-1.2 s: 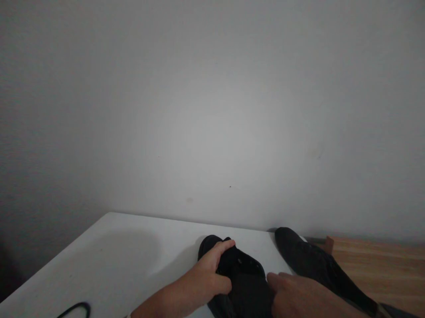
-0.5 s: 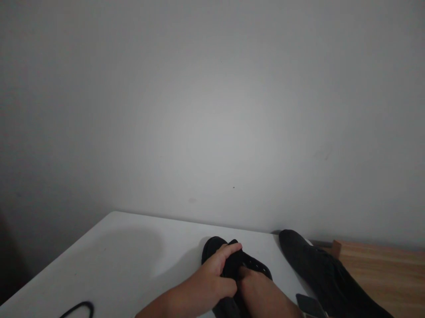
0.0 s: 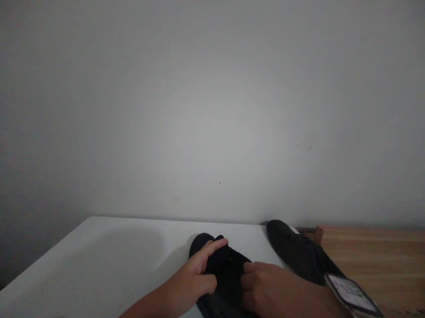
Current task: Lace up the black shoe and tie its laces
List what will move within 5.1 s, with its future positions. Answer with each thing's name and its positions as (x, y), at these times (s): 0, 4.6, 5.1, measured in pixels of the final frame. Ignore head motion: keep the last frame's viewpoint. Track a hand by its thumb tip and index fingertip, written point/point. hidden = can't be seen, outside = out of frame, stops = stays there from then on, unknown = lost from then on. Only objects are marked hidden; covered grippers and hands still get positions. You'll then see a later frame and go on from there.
black shoe: (224, 276) outside outside
black shoelace: hidden (218, 251) (226, 270)
left hand: (213, 294)/(229, 243) (160, 240)/(164, 242) (229, 285)/(231, 314)

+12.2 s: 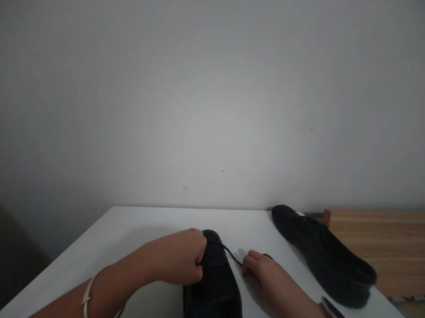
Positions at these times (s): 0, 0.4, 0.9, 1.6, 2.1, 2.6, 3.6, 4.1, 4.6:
black shoe: (212, 281) (214, 282) (222, 283) (227, 285) (229, 284) (230, 283) (230, 283) (231, 284) (221, 286)
black shoelace: (227, 250) (228, 252) (225, 251) (221, 245) (184, 244) (183, 244) (181, 245) stops
left hand: (192, 272)/(198, 271) (197, 260)/(202, 268) (213, 266)/(219, 266) (219, 264)/(234, 268) (220, 266)/(233, 274) (221, 266)/(230, 275) (220, 265)/(231, 273) (220, 264)/(228, 272) (220, 255)/(224, 261)
right hand: (255, 276)/(243, 282) (239, 263)/(234, 269) (236, 266)/(232, 274) (237, 267)/(237, 278) (233, 267)/(239, 279) (233, 264)/(236, 274) unknown

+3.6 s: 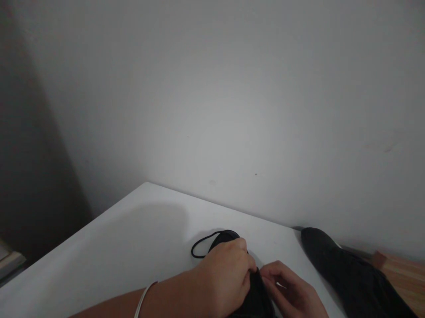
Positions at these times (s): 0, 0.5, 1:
left hand: (246, 273)/(255, 285) (246, 272)/(252, 284) (250, 263)/(253, 271)

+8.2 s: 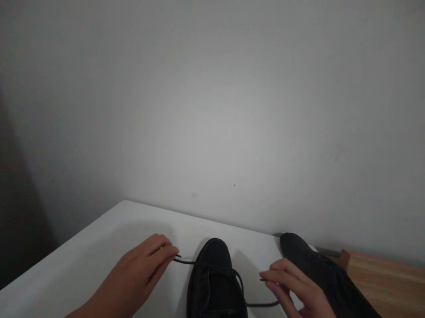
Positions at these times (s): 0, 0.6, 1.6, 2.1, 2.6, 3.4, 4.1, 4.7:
black shoe: (215, 284) (215, 284) (215, 284) (219, 280) (220, 280) (223, 301) stops
black shoelace: (222, 269) (223, 272) (225, 271) (227, 274) (229, 276) (239, 276) (247, 298) (223, 278)
left hand: (171, 254)/(179, 258) (192, 277)/(200, 286) (196, 279)/(211, 274) (216, 295)/(231, 291) (214, 292)/(215, 289) (226, 260)/(233, 267) (199, 229)/(192, 243) (208, 282)/(209, 278)
right hand: (263, 281)/(254, 281) (244, 281)/(243, 292) (246, 286)/(240, 294) (245, 285)/(236, 293) (240, 295)/(226, 280) (240, 259)/(232, 263) (310, 251)/(305, 250) (242, 292)/(237, 284)

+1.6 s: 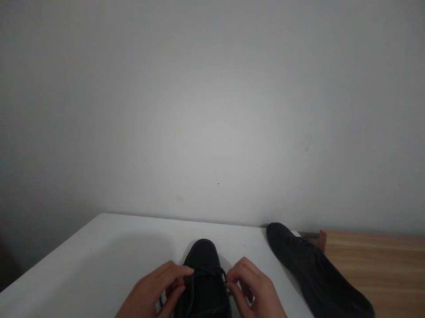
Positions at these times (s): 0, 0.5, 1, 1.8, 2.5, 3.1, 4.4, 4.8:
black shoe: (205, 284) (205, 281) (204, 281) (198, 305) stops
black shoelace: (211, 271) (214, 273) (215, 275) (220, 275) (224, 296) (206, 279) (203, 281) (201, 283)
left hand: (181, 285)/(195, 277) (202, 298)/(217, 291) (198, 295)/(200, 291) (208, 261)/(216, 267) (174, 235)/(169, 250) (191, 286)/(193, 282) outside outside
right hand: (233, 282)/(227, 291) (232, 281)/(224, 291) (226, 292)/(213, 280) (221, 257)/(214, 263) (281, 239)/(278, 238) (226, 289)/(222, 282) unknown

